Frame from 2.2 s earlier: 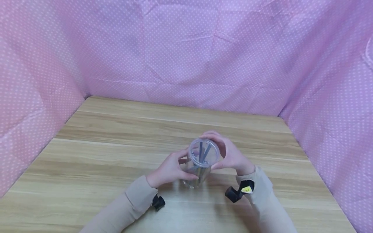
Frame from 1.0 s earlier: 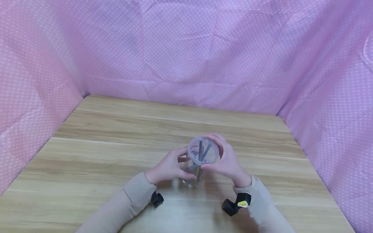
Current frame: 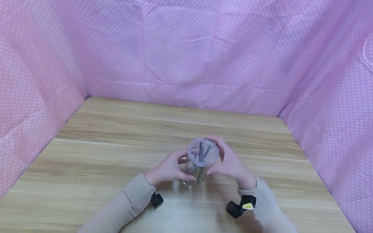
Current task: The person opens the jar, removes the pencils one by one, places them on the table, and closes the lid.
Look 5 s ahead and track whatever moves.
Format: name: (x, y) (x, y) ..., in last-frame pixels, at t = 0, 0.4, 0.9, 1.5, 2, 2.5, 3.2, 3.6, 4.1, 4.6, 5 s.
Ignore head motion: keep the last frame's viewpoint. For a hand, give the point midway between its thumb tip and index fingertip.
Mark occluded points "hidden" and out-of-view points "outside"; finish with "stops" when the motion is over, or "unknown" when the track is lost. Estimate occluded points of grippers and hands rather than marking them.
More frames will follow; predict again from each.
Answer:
clear plastic jar lid: (203, 151) (203, 152) (203, 152) (204, 152) (203, 153) (203, 152) (203, 152) (204, 152) (203, 153) (207, 148) (219, 146)
right hand: (204, 154) (200, 154) (200, 154) (199, 156) (202, 153) (202, 156) (201, 152) (202, 151) (202, 152) (207, 147) (220, 145)

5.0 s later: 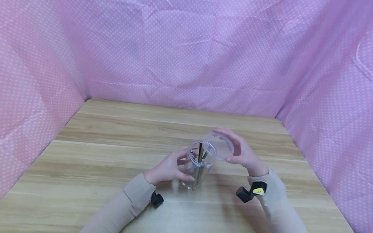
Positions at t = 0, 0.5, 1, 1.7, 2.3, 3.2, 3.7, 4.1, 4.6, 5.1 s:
clear plastic jar lid: (219, 146) (231, 148) (232, 157) (223, 173) (222, 174) stops
right hand: (220, 145) (231, 148) (231, 158) (223, 173) (222, 174) (221, 177) (220, 176) (224, 172) (224, 167) (222, 157)

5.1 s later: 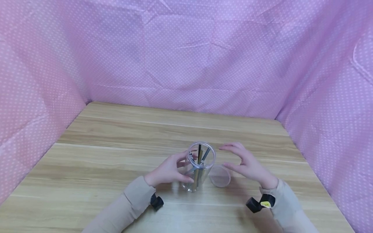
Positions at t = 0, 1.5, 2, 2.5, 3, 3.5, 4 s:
yellow pencil: (198, 168) (198, 168) (198, 168) (196, 168) (196, 170) (195, 169) (201, 155)
right hand: (221, 158) (202, 153) (201, 156) (197, 157) (194, 159) (195, 154) (213, 126)

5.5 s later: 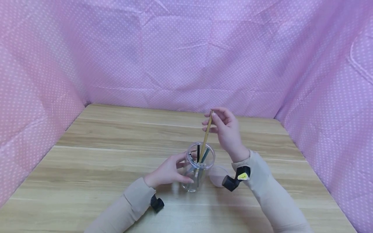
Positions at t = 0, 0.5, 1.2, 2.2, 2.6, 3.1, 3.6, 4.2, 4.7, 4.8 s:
yellow pencil: (204, 145) (216, 120) (245, 116) (240, 152) (235, 159) (232, 162) (231, 165) stops
right hand: (210, 112) (228, 88) (252, 86) (239, 128) (233, 136) (228, 140) (225, 142) (223, 144) stops

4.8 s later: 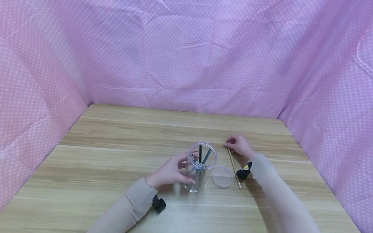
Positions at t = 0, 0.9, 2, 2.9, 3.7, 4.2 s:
right hand: (225, 146) (225, 145) (224, 130) (208, 136) (202, 150) (202, 152)

